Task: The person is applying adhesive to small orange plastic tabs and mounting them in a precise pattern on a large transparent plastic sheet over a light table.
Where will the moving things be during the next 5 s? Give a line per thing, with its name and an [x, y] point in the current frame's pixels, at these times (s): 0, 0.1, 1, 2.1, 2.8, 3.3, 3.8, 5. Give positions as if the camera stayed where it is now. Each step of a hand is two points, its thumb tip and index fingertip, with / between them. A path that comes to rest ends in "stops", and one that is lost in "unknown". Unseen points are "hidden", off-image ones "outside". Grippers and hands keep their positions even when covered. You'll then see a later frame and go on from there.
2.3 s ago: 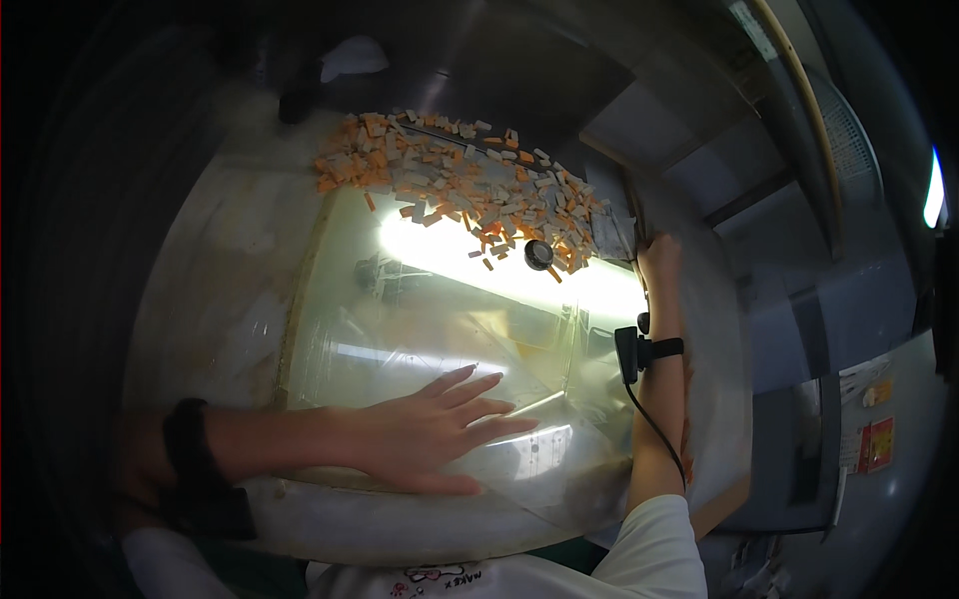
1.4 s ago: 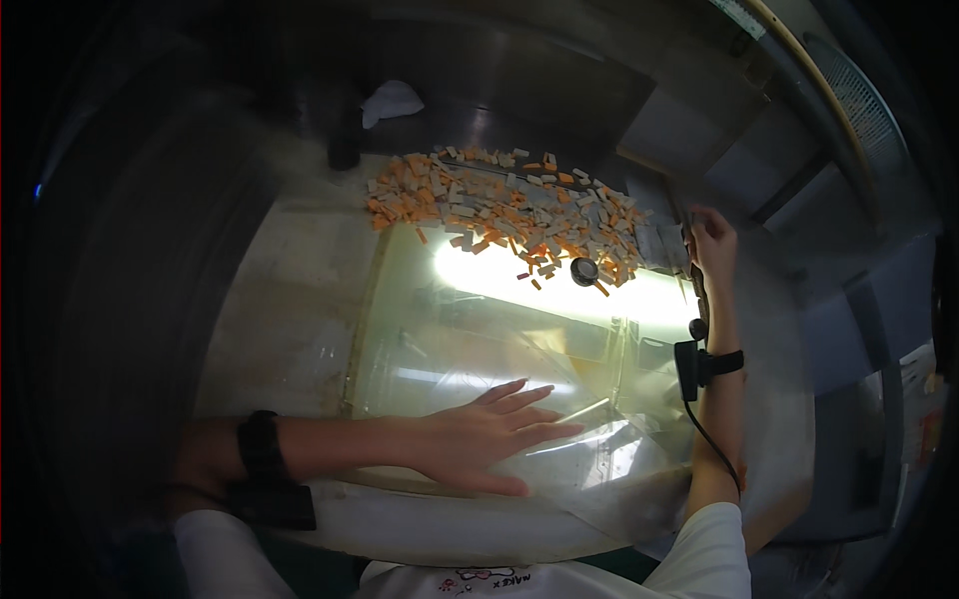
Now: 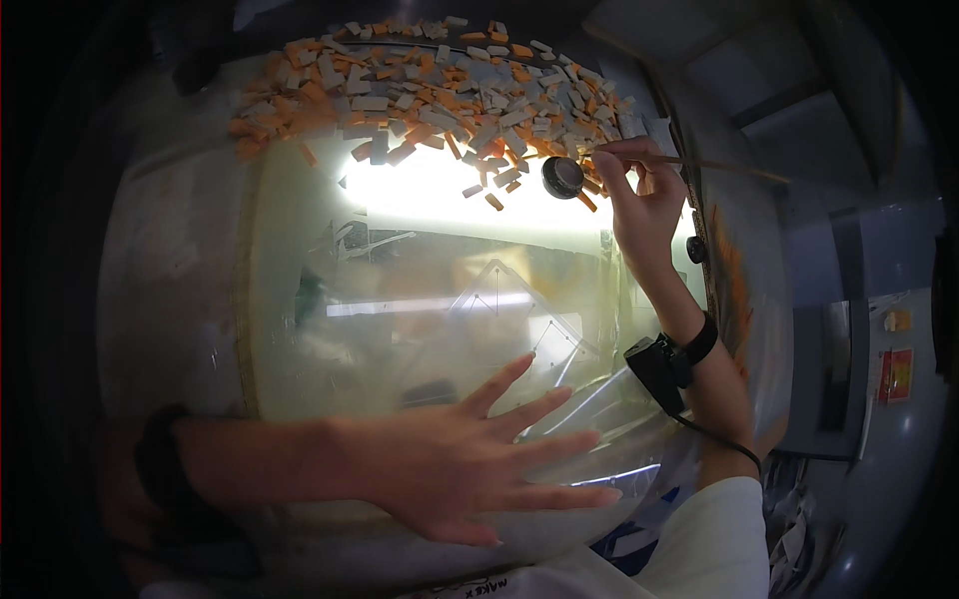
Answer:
thin wooden brush: [674, 160] [675, 165] [663, 160] [582, 227] [590, 259] stops
transparent patterned plastic sheet: [517, 427] [518, 427] hidden [545, 404] [543, 404] [540, 401] [539, 402] hidden
right hand: [596, 158]/[599, 153] [592, 161]/[597, 159] [577, 166]/[589, 164] [450, 276]/[492, 286] [481, 247]/[523, 277] stops

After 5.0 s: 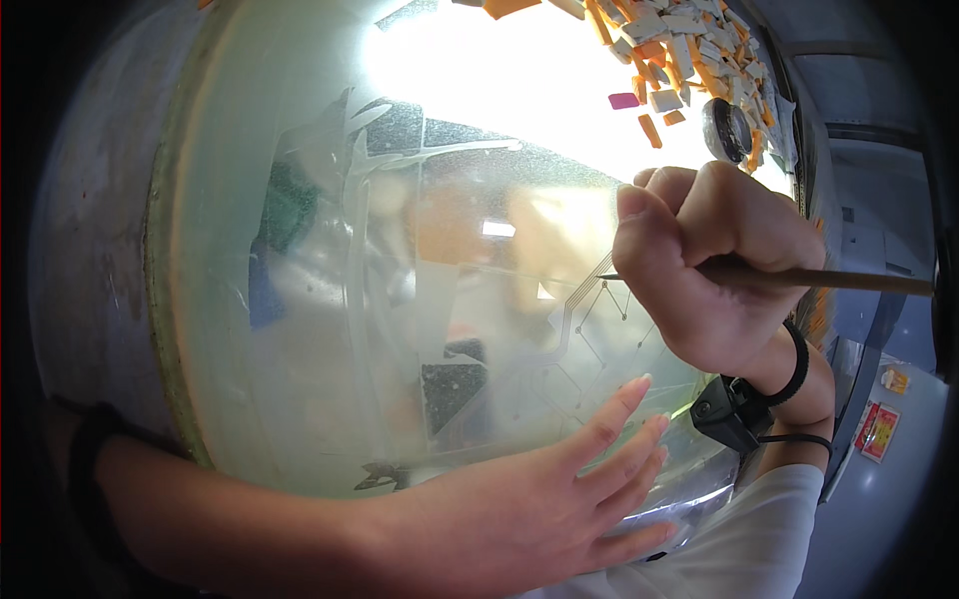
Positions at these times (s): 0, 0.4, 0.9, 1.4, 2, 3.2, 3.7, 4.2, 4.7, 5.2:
thin wooden brush: [776, 277] [784, 229] [817, 185] [785, 171] stops
transparent patterned plastic sheet: hidden [616, 415] [610, 451] [631, 468] [624, 447] [617, 447] [619, 450] [618, 452] [614, 451] [624, 454]
small magenta tab: [623, 100] [623, 100] [623, 100] [623, 100] [623, 100] [623, 100] [623, 113] [640, 278] [576, 289] [586, 290]
right hand: [626, 198]/[698, 272] [633, 163]/[710, 238] [812, 123]/[817, 122] [742, 47]/[716, 13] [734, 36]/[718, 19] [646, 104]/[646, 73] [626, 114]/[632, 97] [628, 248]/[636, 246] [577, 266]/[602, 254] unknown

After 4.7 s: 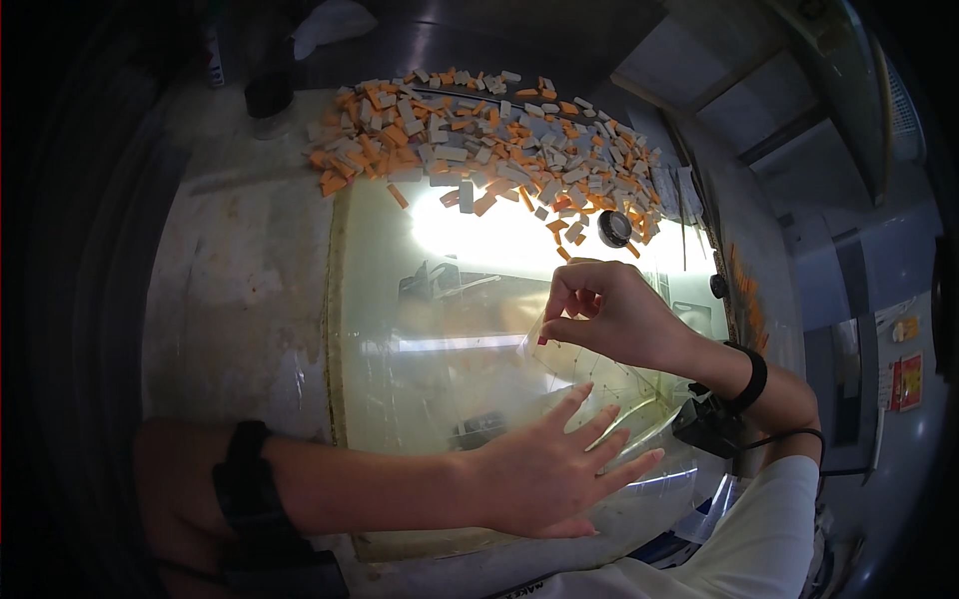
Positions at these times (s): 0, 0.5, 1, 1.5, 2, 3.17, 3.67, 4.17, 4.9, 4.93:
transparent patterned plastic sheet: [602, 442] [607, 439] [645, 460] [595, 405] [646, 443] [767, 381] [767, 366] [806, 360] stops
left hand: [594, 527]/[658, 453] [594, 531]/[654, 450] [609, 318]/[581, 217] [557, 258]/[526, 229] [564, 318]/[559, 284] [761, 445]/[760, 407] [748, 445]/[744, 412] [584, 273]/[588, 224] [454, 288]/[434, 265] [457, 288]/[437, 264]
right hand: [545, 331]/[557, 321] [731, 226]/[720, 250] [702, 550]/[679, 561] [714, 517]/[718, 500] [705, 536]/[710, 532] [788, 408]/[795, 394] [787, 403]/[795, 395] [857, 345]/[869, 324] unknown

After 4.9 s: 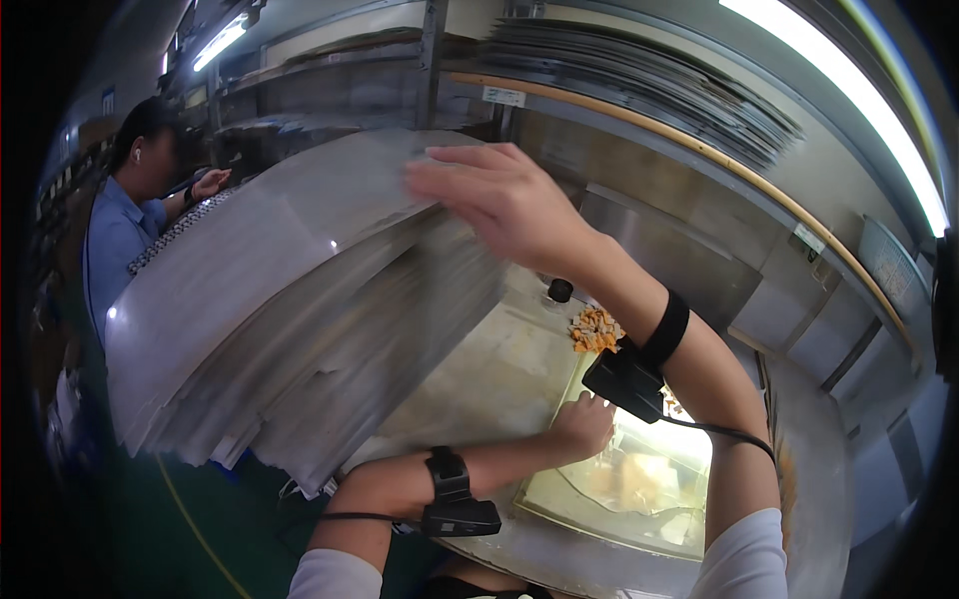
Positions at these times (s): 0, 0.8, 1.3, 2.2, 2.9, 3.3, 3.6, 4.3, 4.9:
transparent patterned plastic sheet: [262, 247] [283, 216] [677, 288] [655, 520] [654, 513] [658, 512] [635, 532] [648, 566] [648, 563]
left hand: [607, 427]/[601, 413] [608, 428]/[599, 411] [628, 374]/[640, 393] [640, 447]/[646, 462] [650, 456]/[653, 457] [653, 476]/[679, 492] [637, 552]/[674, 549] [622, 574]/[691, 557] [627, 576]/[692, 554]
right hand: [454, 209]/[425, 180] [442, 124]/[432, 115] [862, 283]/[857, 259] outside/[707, 589] [692, 482]/[695, 479] [724, 458]/[719, 453] [760, 407]/[756, 398] [725, 390]/[724, 379] [713, 405]/[717, 408]

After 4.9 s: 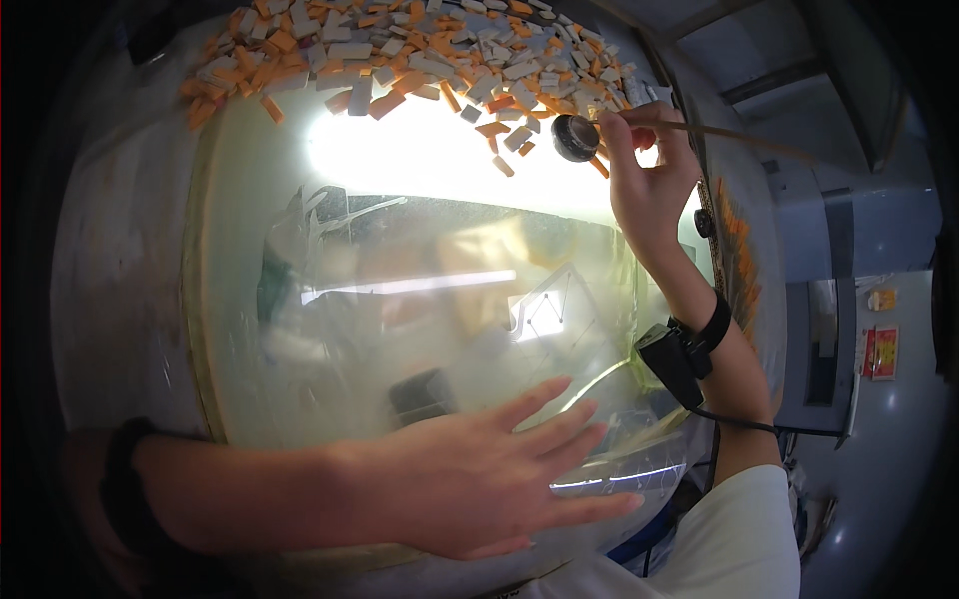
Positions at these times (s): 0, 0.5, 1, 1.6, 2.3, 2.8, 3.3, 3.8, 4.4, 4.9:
thin wooden brush: [695, 129] [691, 124] [690, 123] [686, 134] [668, 230] [654, 236] [653, 235] [650, 232] [657, 232] [657, 192]
right hand: [600, 118]/[612, 125] [593, 118]/[606, 126] [592, 118]/[606, 126] [608, 127]/[604, 134] [522, 230]/[598, 262] [522, 232]/[588, 267] [516, 233]/[587, 265] [518, 228]/[589, 261] [522, 228]/[596, 261] [521, 205]/[575, 236]

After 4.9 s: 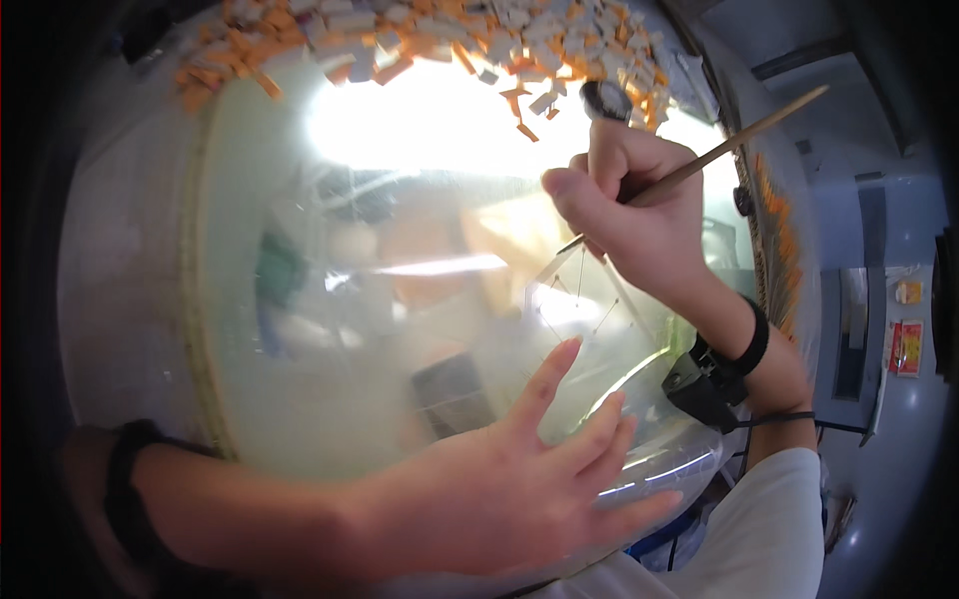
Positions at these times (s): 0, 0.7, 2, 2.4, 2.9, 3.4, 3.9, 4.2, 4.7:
thin wooden brush: [694, 166] [687, 120] [692, 113] [692, 113] [692, 113] [692, 113] [692, 113] [692, 113] hidden
transparent patterned plastic sheet: [584, 404] [555, 422] [520, 421] [513, 423] [512, 417] [487, 419] [645, 497] [574, 401] [639, 407]
small orange tab: hidden hidden [409, 196] [390, 290] [412, 283] [407, 290] [407, 290] [407, 290] hidden
left hand: [584, 534]/[686, 487] [596, 525]/[647, 383] [546, 554]/[607, 425] [533, 546]/[619, 423] [549, 530]/[627, 410] [557, 533]/[604, 381] [348, 394]/[165, 295] [319, 154]/[224, 180] [459, 279]/[482, 168]
right hand: [545, 182]/[605, 215] [676, 76]/[658, 51] [465, 145]/[459, 145] [433, 239]/[432, 239] [446, 240]/[444, 236] [559, 180]/[574, 146] [696, 532]/[684, 532] [706, 467]/[700, 455] [720, 497]/[719, 497]

